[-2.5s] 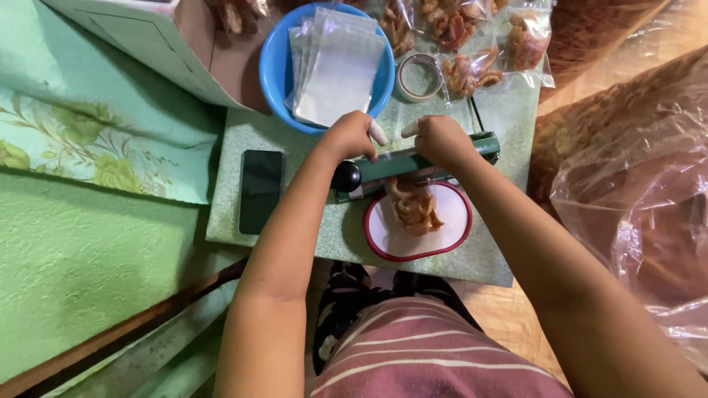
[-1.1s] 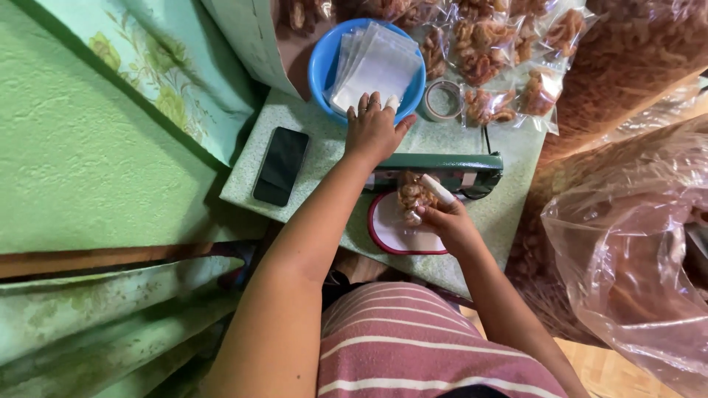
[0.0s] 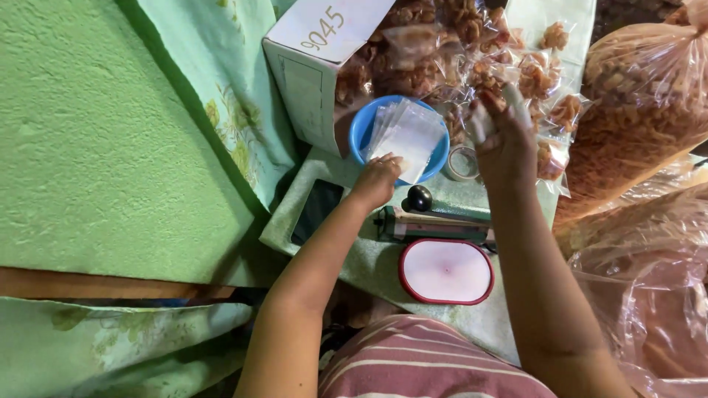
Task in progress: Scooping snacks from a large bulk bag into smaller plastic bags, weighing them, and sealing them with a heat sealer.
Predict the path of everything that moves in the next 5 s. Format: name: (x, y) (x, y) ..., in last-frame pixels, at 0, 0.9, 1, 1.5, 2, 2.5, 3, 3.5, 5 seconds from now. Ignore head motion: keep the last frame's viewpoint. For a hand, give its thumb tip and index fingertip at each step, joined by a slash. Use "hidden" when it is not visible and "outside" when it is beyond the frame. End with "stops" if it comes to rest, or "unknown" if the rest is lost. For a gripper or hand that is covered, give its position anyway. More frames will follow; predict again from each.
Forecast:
small clear snack bag: hidden (416, 149) (418, 149) (492, 163) (561, 268) (589, 301) (590, 297) (641, 288) outside
metal scoop: outside outside outside outside outside outside outside (694, 314) outside
left hand: (390, 178)/(399, 173) (410, 138)/(402, 144) (410, 134)/(413, 130) (533, 140)/(533, 126) (605, 242)/(602, 232) (623, 274)/(610, 268) (618, 284)/(622, 272) (643, 272)/(623, 274) outside
right hand: (503, 114)/(501, 97) (558, 306)/(549, 273) (579, 324)/(566, 284) outside outside outside outside outside outside

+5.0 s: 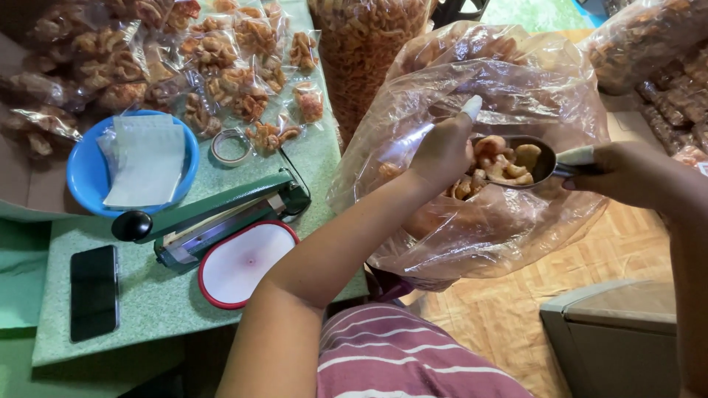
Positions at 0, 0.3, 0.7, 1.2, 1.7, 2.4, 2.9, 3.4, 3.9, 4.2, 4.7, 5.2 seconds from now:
small clear snack bag: (462, 171) (464, 176) (463, 174) (452, 170) (450, 158) (440, 168) (436, 146) (213, 194) (187, 259) (187, 261) (129, 265) (176, 255)
metal scoop: (520, 161) (508, 159) (508, 153) (551, 128) (474, 158) stops
left hand: (459, 144)/(470, 111) (453, 140)/(468, 146) (455, 137)/(471, 140) (454, 134)/(469, 121) (457, 128)/(462, 115) (452, 125)/(466, 86) (436, 89)/(446, 42) (229, 122)/(224, 84) (209, 224)/(207, 184) (202, 232)/(200, 215) (161, 232)/(138, 201) (219, 278)/(189, 232)
right hand: (569, 187)/(578, 191) (560, 180)/(573, 184) (559, 158)/(573, 164) (611, 152)/(612, 156) (507, 180)/(516, 148) (468, 168)/(503, 95) (529, 126)/(550, 111) (400, 185)/(377, 179) (253, 234)/(232, 195) (230, 245)/(237, 237) (197, 248)/(158, 219) (159, 242)/(152, 185)

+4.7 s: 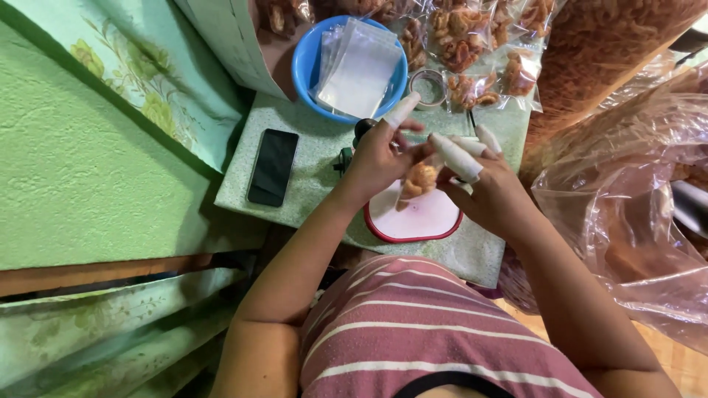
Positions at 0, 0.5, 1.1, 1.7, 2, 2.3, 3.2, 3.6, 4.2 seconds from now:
green heat sealer: (412, 153) (412, 153) (412, 153) (412, 153) (412, 153) (420, 152) (418, 166) (419, 165) (419, 159)
small clear snack bag: (418, 179) (430, 185) (427, 188) (427, 202) (423, 204) (379, 201) (406, 185) stops
left hand: (425, 157)/(411, 118) (434, 219)/(424, 164) (437, 216)/(421, 153) (443, 178)/(444, 170) (433, 186)/(430, 179) (335, 180)/(322, 161) (383, 150)/(388, 143) (379, 143)/(390, 132) (394, 101)/(370, 114)
right hand: (443, 185)/(436, 145) (490, 177)/(509, 120) (456, 196)/(461, 162) (441, 186)/(455, 156) (445, 188)/(456, 155) (381, 170)/(384, 161) (409, 137)/(418, 136) (416, 135)/(422, 138) (405, 120)/(414, 125)

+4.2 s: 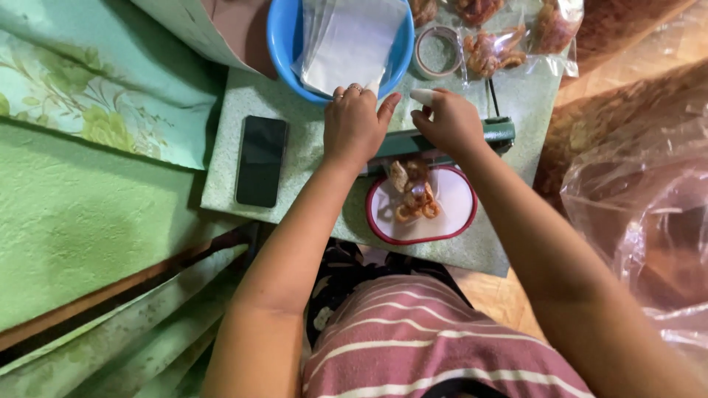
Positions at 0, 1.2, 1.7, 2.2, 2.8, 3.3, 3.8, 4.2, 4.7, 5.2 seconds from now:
green heat sealer: (429, 146) (431, 158) (420, 157) stops
small clear snack bag: (413, 192) (415, 197) (431, 243) outside hidden hidden hidden hidden hidden hidden
small clear snack bag: hidden hidden hidden hidden (366, 44) (437, 68) (558, 182) (570, 223) (590, 234) (614, 231)
left hand: (402, 99)/(372, 110) (400, 96)/(377, 117) (357, 68)/(351, 85) (341, 111)/(351, 105) (359, 67)/(349, 66) (452, 41)/(465, 15) (591, 159)/(616, 130) (601, 212)/(608, 182) (619, 218)/(595, 215) (604, 226)/(634, 211)
right hand: (415, 114)/(425, 118) (418, 207)/(423, 172) (458, 265)/(435, 215) (406, 15)/outside (509, 235)/(515, 197) outside outside outside outside outside

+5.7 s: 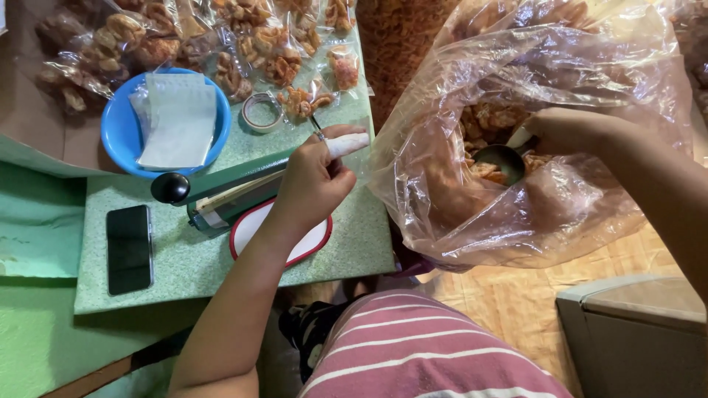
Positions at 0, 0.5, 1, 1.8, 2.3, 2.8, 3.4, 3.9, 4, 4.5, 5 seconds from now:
small clear snack bag: (356, 166) (419, 139) (506, 152) (518, 156) (519, 157) (510, 129) (509, 131) (502, 138) (503, 135) (531, 135) (451, 110)
metal scoop: (500, 164) (521, 143) (585, 135) (574, 139) (576, 141) (580, 156) (514, 151) stops
large fried snack piece: hidden hidden (599, 108) hidden hidden (546, 106) (540, 117) (564, 119) (542, 152) hidden hidden
left hand: (346, 171)/(372, 140) (413, 145)/(437, 107) (505, 136)/(509, 133) (518, 137)/(525, 139) (510, 141)/(520, 146) (490, 120)/(502, 120) (502, 133)/(503, 119) (493, 126)/(503, 128) (501, 120)/(512, 117) (554, 64)/(556, 14) (467, 157)/(458, 129)
right hand: (522, 144)/(523, 148) (570, 156)/(562, 154) (640, 177)/(628, 160) (645, 172)/(672, 179) (650, 158)/(675, 166) (656, 186)/(646, 188) (545, 117)/(561, 114) (590, 96)/(610, 88) (573, 110)/(585, 85) (579, 105)/(618, 39) (557, 88)/(567, 74)

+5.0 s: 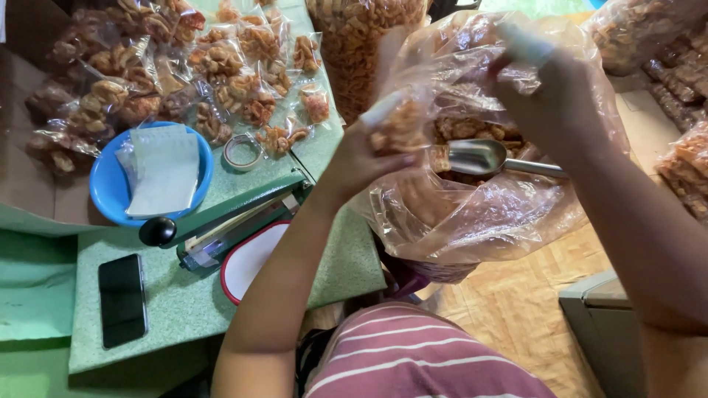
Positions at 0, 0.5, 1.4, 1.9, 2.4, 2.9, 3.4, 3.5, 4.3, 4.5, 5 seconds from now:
small clear snack bag: (400, 122) (347, 167) (291, 190) (261, 207) (268, 241) (254, 256) (233, 238) (237, 234) (230, 250) (226, 252) (181, 272)
flat orange snack piece: hidden hidden (350, 130) (274, 198) (271, 237) (258, 256) (232, 235) (236, 231) hidden hidden hidden
left hand: (421, 160)/(410, 137) (365, 195)/(346, 137) (294, 217)/(262, 157) (267, 233)/(246, 167) (261, 287)/(271, 210) (264, 282)/(266, 237) (258, 265)/(227, 210) (260, 259)/(229, 211) (228, 235)/(221, 227) (219, 237)/(214, 234) (134, 294)/(117, 290)
right hand: (486, 93)/(491, 80) (434, 168)/(442, 156) (383, 117)/(388, 62) (298, 182)/(293, 145) (288, 227)/(286, 214) (233, 240)/(237, 218) (247, 254)/(238, 206) (253, 249)/(247, 208) (245, 228)/(235, 203) (245, 228)/(230, 202) (139, 259)/(140, 257)

